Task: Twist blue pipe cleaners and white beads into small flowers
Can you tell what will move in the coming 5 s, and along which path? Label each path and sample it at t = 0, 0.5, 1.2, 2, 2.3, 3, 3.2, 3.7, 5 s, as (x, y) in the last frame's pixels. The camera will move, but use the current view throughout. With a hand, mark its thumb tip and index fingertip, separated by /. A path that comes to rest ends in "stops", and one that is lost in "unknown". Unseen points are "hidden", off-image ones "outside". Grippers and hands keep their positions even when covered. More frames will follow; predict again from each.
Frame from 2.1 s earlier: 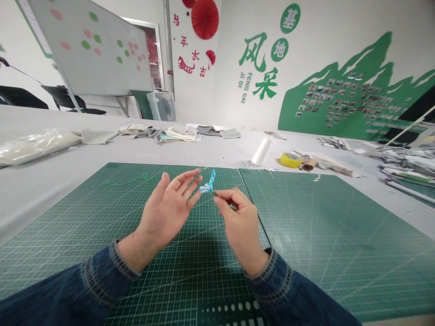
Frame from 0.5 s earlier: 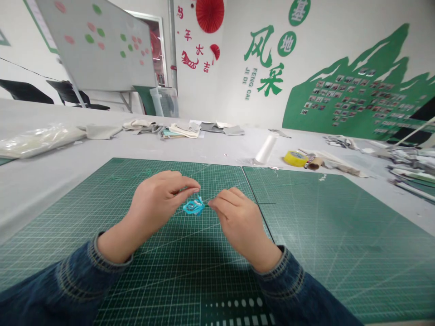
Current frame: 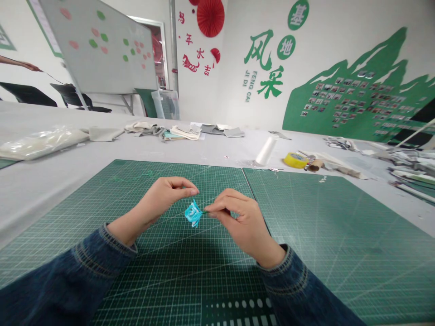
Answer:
blue and white flower on a green stem: (194, 215) (223, 181) (224, 180) (193, 216) (214, 187) (205, 193) (197, 208) (199, 204) (192, 214)
left hand: (197, 191)/(197, 193) (207, 203)/(205, 209) (206, 210)/(208, 212) (195, 190)/(195, 192) (208, 200)/(206, 204) (201, 202)/(205, 201) (197, 195)/(200, 195) (201, 202)/(201, 204) (195, 191)/(195, 193)
right hand: (211, 209)/(204, 213) (226, 192)/(229, 195) (228, 192)/(232, 194) (210, 212)/(205, 216) (222, 198)/(223, 196) (221, 201)/(214, 203) (215, 206)/(207, 211) (214, 205)/(209, 207) (210, 209)/(202, 215)

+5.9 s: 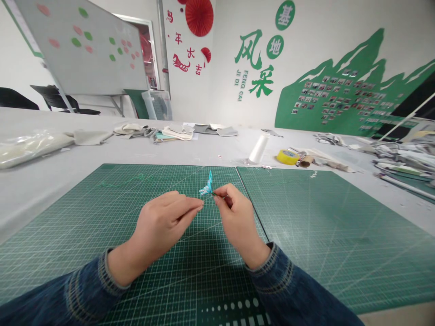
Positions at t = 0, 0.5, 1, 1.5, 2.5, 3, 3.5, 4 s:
blue and white flower on a green stem: (207, 187) (194, 205) (183, 219) (209, 187) (191, 210) (189, 212) (208, 189) (194, 196)
left hand: (196, 208)/(202, 207) (190, 201)/(194, 200) (184, 196)/(184, 198) (203, 205)/(201, 209) (188, 201)/(191, 201) (189, 203)/(190, 207) (201, 207)/(203, 208) (195, 210)/(200, 208)
right hand: (218, 196)/(215, 199) (206, 206)/(202, 211) (202, 213)/(195, 221) (214, 197)/(216, 198) (206, 209)/(199, 216) (202, 210)/(198, 214) (213, 199)/(214, 200) (212, 204)/(203, 208)

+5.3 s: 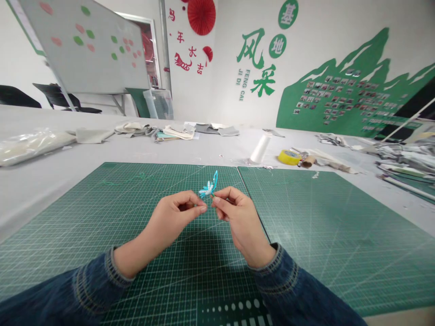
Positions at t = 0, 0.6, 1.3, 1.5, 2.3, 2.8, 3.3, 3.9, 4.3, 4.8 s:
blue and white flower on a green stem: (209, 187) (196, 196) (186, 223) (195, 210) (201, 194) (183, 221) (213, 185) (196, 199) (183, 221) (206, 190)
left hand: (205, 208)/(202, 211) (197, 207)/(199, 209) (190, 197)/(191, 200) (192, 198)/(191, 200) (196, 211)/(202, 211) (188, 198)/(187, 200) (204, 208)/(204, 211) (196, 208)/(201, 209) (191, 203)/(190, 206) (204, 208)/(203, 212)
right hand: (213, 199)/(216, 200) (212, 204)/(207, 211) (204, 215)/(197, 223) (205, 211)/(204, 211) (218, 200)/(210, 205) (203, 214)/(194, 224) (216, 195)/(219, 197) (212, 206)/(207, 210) (202, 214)/(198, 221) (211, 202)/(214, 202)

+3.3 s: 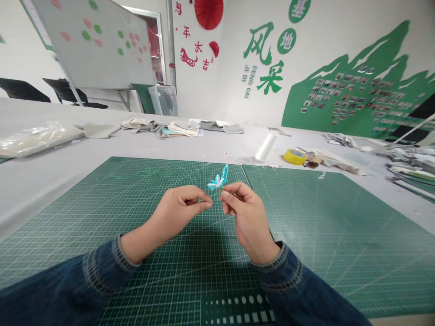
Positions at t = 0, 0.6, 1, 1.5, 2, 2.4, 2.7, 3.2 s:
blue and white flower on a green stem: (219, 181) (202, 194) (189, 215) (212, 187) (210, 189) (193, 210) (190, 217) (214, 185)
left hand: (209, 204)/(210, 207) (203, 203)/(207, 205) (197, 199)/(196, 202) (210, 204)/(208, 208) (206, 208)/(209, 208) (197, 196)/(198, 199) (199, 203)/(197, 205) (211, 206)/(213, 210)
right hand: (222, 192)/(225, 194) (217, 202)/(212, 206) (208, 210)/(203, 216) (217, 198)/(220, 198) (219, 199)/(219, 204) (211, 206)/(206, 215) (207, 212)/(203, 219) (219, 196)/(223, 198)

